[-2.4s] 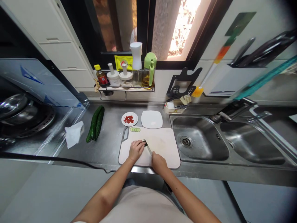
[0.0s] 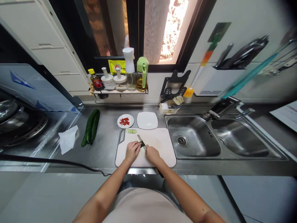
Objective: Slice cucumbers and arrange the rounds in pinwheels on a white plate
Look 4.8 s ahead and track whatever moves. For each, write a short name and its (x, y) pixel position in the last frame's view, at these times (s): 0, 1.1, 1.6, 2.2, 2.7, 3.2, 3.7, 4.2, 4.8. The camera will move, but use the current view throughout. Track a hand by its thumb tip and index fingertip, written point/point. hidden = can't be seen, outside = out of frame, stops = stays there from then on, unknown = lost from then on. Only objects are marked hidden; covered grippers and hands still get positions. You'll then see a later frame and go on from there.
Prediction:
kitchen knife with black handle: (144, 146) (153, 148) (153, 149) (155, 148) (156, 148) (155, 148) (155, 148) (155, 148) (153, 144)
round cucumber slice: hidden (145, 144) (146, 145) (136, 132) stops
left hand: (140, 146)/(142, 143) (138, 141)/(138, 137) (145, 144)/(145, 142) (136, 132)/(135, 132) (136, 132)/(136, 131) (136, 132)/(137, 132) (136, 133)/(137, 131) (135, 139)/(136, 137) (136, 146)/(138, 143)
right hand: (148, 151)/(147, 149) (158, 150)/(153, 144) (158, 150)/(154, 145) (162, 151)/(158, 146) (163, 152)/(158, 146) (162, 152)/(158, 146) (161, 152)/(157, 146) (161, 152)/(157, 145) (156, 148)/(154, 148)

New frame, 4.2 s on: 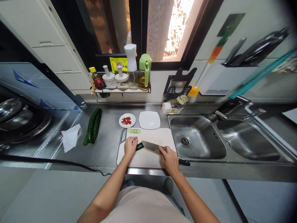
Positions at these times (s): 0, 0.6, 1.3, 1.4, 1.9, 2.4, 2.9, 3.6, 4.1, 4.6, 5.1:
kitchen knife with black handle: (156, 149) (155, 145) (147, 146) (147, 146) (147, 147) (149, 151) (146, 148) (146, 148) (147, 151) (145, 147) (144, 145)
left hand: (136, 140)/(137, 137) (138, 146)/(139, 143) (142, 147)/(143, 144) stops
right hand: (163, 154)/(159, 146) (158, 149)/(156, 149) (151, 152)/(150, 151) (150, 152)/(150, 151) (151, 154)/(150, 152) (153, 158)/(151, 156) (150, 153)/(149, 152) (151, 154)/(149, 153) (152, 157)/(150, 156) (150, 153)/(147, 152) (149, 152)/(147, 151)

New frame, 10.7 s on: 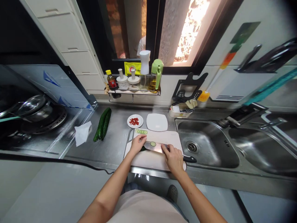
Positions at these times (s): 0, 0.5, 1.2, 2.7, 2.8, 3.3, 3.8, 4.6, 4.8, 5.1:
kitchen knife with black handle: (160, 149) (160, 149) (164, 151) (166, 150) (166, 150) (166, 147) (165, 145) (155, 148) stops
round cucumber slice: (153, 144) (153, 145) (146, 136) (148, 133) stops
left hand: (145, 138)/(146, 136) (153, 145)/(153, 143) (144, 136)/(144, 135) (147, 134)/(147, 133) (147, 133)/(147, 133) (141, 135)/(140, 133) (143, 145)/(144, 143) (148, 147)/(149, 145) stops
right hand: (167, 152)/(162, 146) (167, 152)/(162, 146) (171, 155)/(167, 149) (172, 155)/(168, 148) (173, 155)/(168, 148) (172, 154)/(170, 147) (167, 150)/(165, 148) (158, 153)/(158, 153) stops

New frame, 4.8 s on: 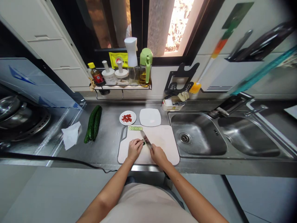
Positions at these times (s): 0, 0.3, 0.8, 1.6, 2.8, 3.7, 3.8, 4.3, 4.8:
kitchen knife with black handle: (148, 143) (148, 143) (149, 147) (150, 149) (148, 147) (148, 146) (149, 148) (146, 144) (145, 142)
right hand: (152, 149)/(151, 148) (151, 149)/(151, 148) (153, 153)/(152, 152) (155, 157)/(153, 155) (152, 153)/(151, 151) (152, 153)/(150, 151) (153, 154)/(151, 153) (151, 151)/(149, 149) (149, 149)/(147, 146)

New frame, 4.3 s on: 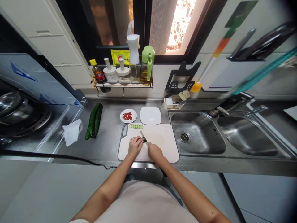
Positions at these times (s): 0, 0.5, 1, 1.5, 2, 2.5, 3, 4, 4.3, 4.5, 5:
right hand: (151, 148)/(149, 147) (150, 146)/(147, 144) (153, 152)/(151, 151) (151, 149)/(149, 147) (151, 149)/(149, 147) (152, 153)/(150, 150) (150, 148)/(148, 146) (153, 155)/(151, 152) (152, 151)/(150, 149) (150, 148)/(148, 146) (151, 148)/(150, 146)

